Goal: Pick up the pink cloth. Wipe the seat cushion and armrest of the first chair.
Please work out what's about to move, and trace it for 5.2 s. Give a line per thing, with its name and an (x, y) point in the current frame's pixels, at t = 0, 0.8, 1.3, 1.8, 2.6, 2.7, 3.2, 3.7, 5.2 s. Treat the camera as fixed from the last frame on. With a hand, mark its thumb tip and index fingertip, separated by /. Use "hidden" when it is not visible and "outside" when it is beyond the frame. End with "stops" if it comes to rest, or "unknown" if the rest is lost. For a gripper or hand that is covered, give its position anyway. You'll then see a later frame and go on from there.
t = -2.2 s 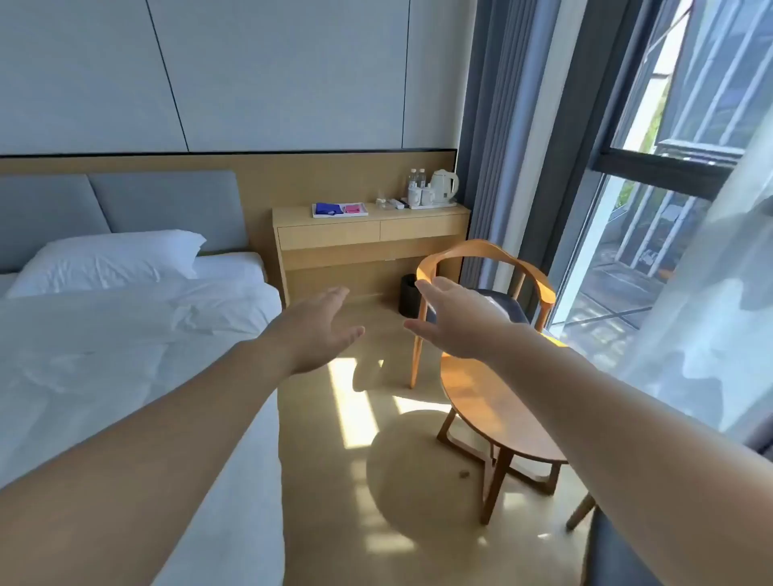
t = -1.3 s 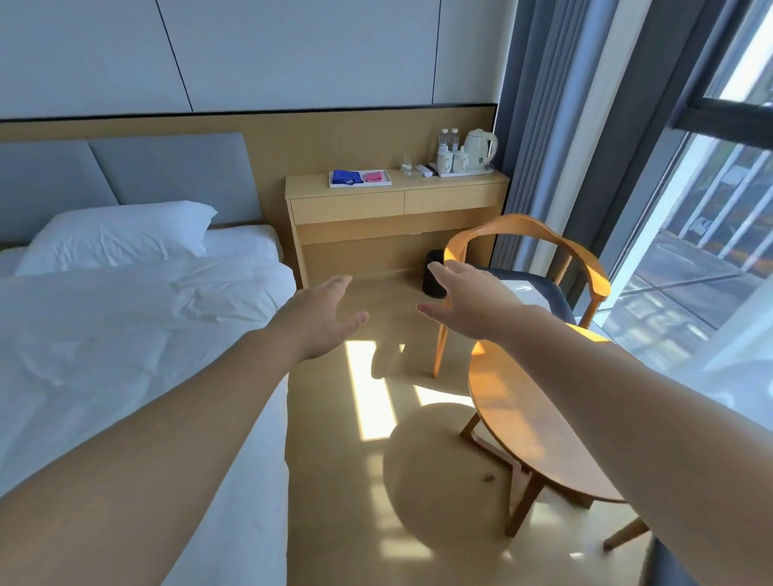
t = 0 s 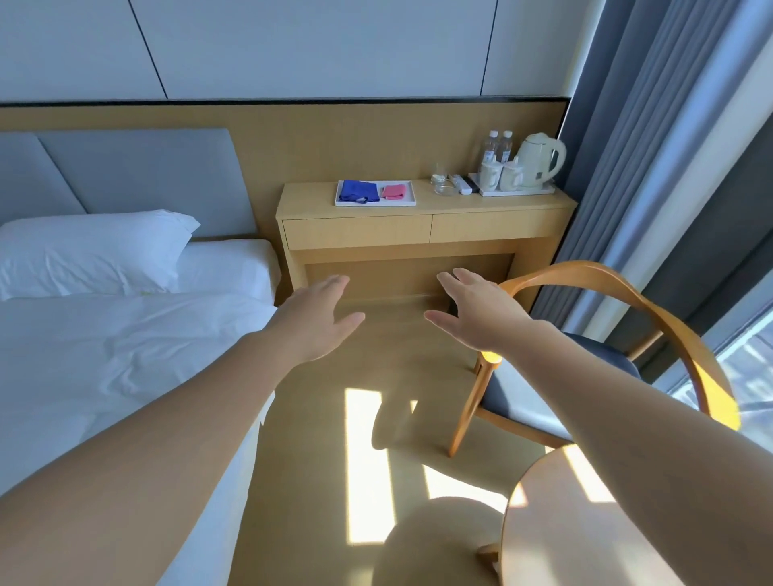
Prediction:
pink cloth: (394, 191) (394, 191) (394, 191) (394, 191) (394, 191) (394, 191) (394, 191) (393, 188) (420, 165)
left hand: (361, 310)/(346, 271) (331, 217)/(322, 196) (335, 196)/(329, 180) (364, 170)/(356, 159) (367, 164)/(362, 157) (367, 163)/(362, 157) (365, 168)/(366, 164) (374, 170)/(376, 168) (419, 149)/(424, 155)
right hand: (425, 311)/(439, 271) (378, 215)/(390, 193) (377, 196)/(389, 181) (393, 171)/(400, 160) (392, 169)/(398, 163) (391, 171)/(397, 164) (395, 194)/(393, 188) (402, 191)/(398, 195) (430, 153)/(427, 160)

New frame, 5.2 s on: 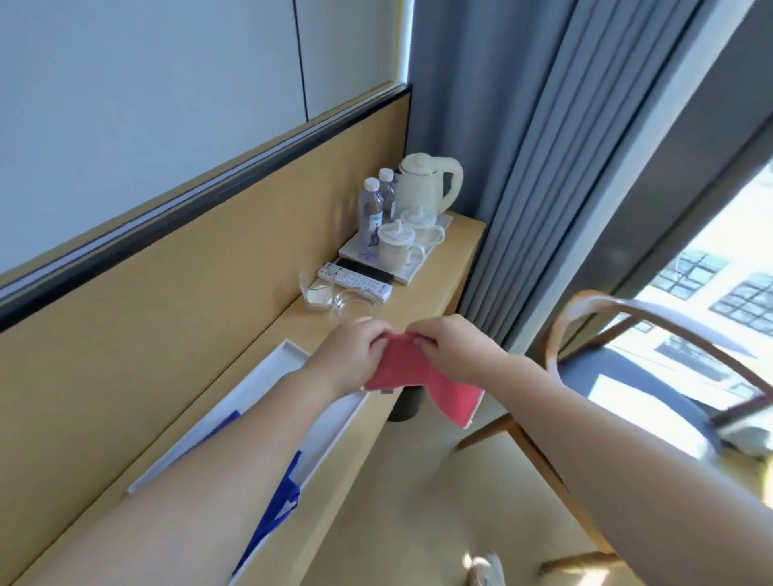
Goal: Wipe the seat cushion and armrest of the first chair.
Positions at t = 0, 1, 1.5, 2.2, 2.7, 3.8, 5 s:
pink cloth: (420, 372) outside (732, 399) (642, 402) (566, 415) (562, 452) (564, 437)
left hand: (380, 334)/(393, 337) (753, 395)/(743, 375) (652, 371)/(648, 360) (585, 409)/(566, 387) (580, 412)/(563, 388) (586, 407)/(561, 391) (585, 415)/(571, 394)
right hand: (417, 332)/(406, 341) outside/(762, 418) (727, 391)/(705, 363) (636, 391)/(616, 377) (575, 416)/(562, 397) (558, 462)/(544, 439) (557, 439)/(547, 424)

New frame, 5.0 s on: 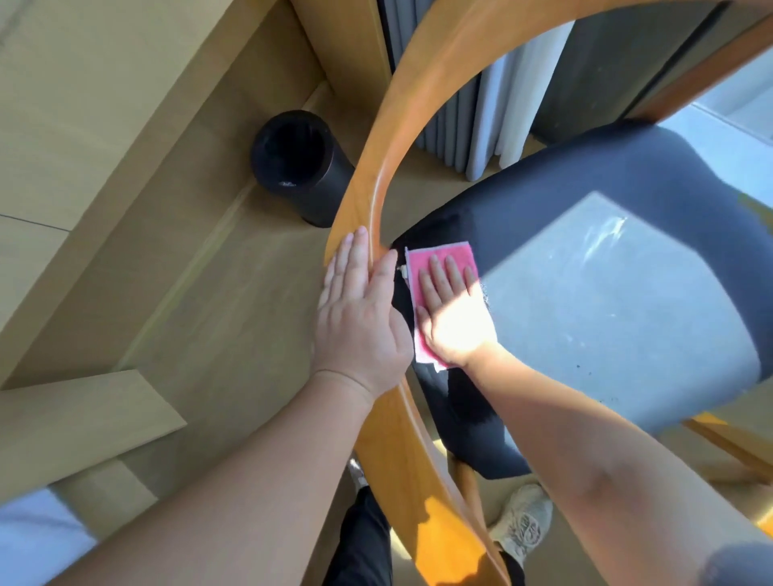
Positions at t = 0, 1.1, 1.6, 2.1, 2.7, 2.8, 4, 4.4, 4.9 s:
pink cloth: (444, 302) hidden (466, 250) (534, 368) (566, 419) (565, 396) (493, 242) (496, 232) (500, 249)
left hand: (387, 300)/(390, 247) (418, 329)/(394, 349) (422, 331)/(396, 352) (427, 347)/(398, 351) (430, 344)/(401, 346) (425, 334)/(398, 346) (437, 184)/(441, 198) outside outside

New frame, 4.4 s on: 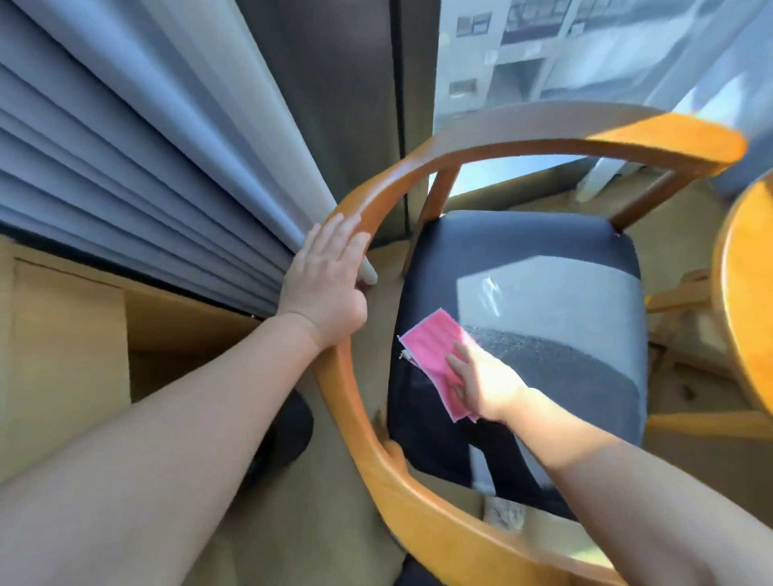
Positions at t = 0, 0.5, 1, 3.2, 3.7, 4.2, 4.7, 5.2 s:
pink cloth: (443, 362) (453, 364) (440, 344) hidden hidden (518, 247) (530, 259) (552, 343)
left hand: (351, 279)/(364, 230) (412, 177)/(393, 172) (461, 154)/(440, 143) unknown
right hand: (451, 379)/(453, 368) (433, 368)/(425, 349) (416, 332)/(407, 317) unknown

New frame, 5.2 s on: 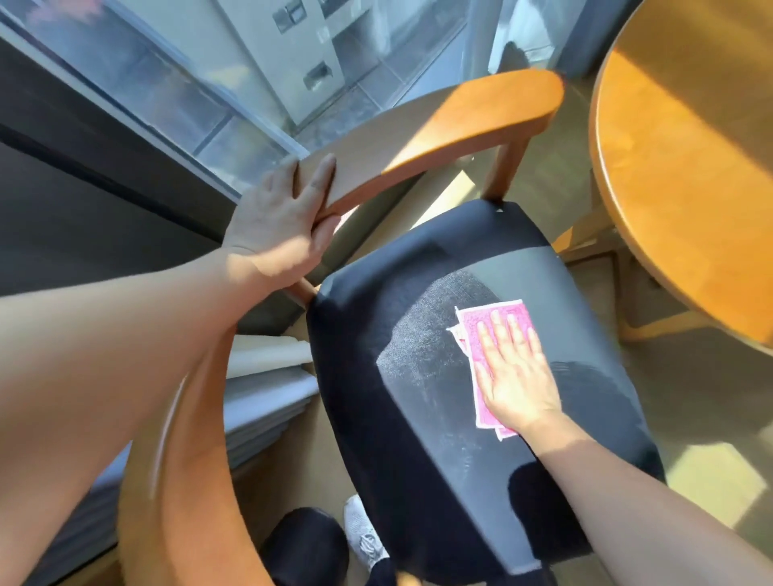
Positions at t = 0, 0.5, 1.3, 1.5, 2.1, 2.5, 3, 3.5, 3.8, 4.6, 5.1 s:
pink cloth: (499, 366) (499, 366) (453, 254) (499, 279) (577, 365) (524, 265) (506, 276) (462, 393) (447, 461) hidden hidden
left hand: (335, 214)/(322, 156) (418, 374)/(411, 334) (427, 365)/(417, 322) (427, 367)/(417, 323) (427, 368)/(416, 325) (427, 367)/(417, 324) (427, 370)/(416, 325) (345, 396)/(348, 395) (315, 498)/(325, 492) unknown
right hand: (484, 364)/(489, 332) (481, 362)/(485, 326) (436, 248)/(439, 223) (483, 274)/(488, 250) (579, 343)/(600, 316) (518, 242)/(527, 238) (486, 273)/(491, 255) (442, 401)/(433, 374) (449, 446)/(432, 431) unknown

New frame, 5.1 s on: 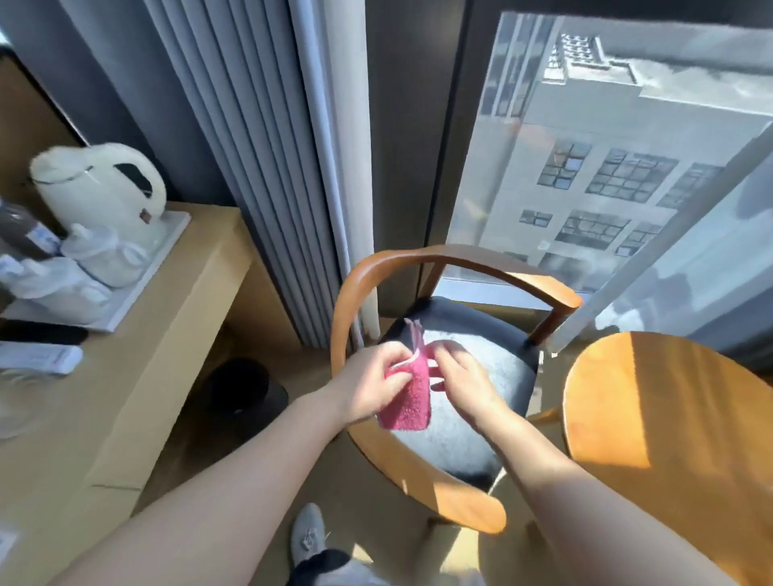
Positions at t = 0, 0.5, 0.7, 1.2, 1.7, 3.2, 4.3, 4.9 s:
pink cloth: (408, 389) (474, 492) (471, 525) (452, 510) (439, 510) (345, 395) (344, 307) (357, 281)
left hand: (411, 368)/(416, 367) (461, 474)/(456, 455) (448, 515)/(448, 501) (418, 572)/(426, 556) outside/(413, 579) (351, 436)/(364, 444) (343, 340)/(331, 311) (347, 315)/(329, 290)
right hand: (432, 346)/(419, 351) (476, 482)/(458, 469) (471, 510)/(464, 499) (457, 501)/(428, 483) (455, 513)/(428, 507) (333, 391)/(325, 389) (350, 311)/(329, 296) (362, 288)/(349, 268)

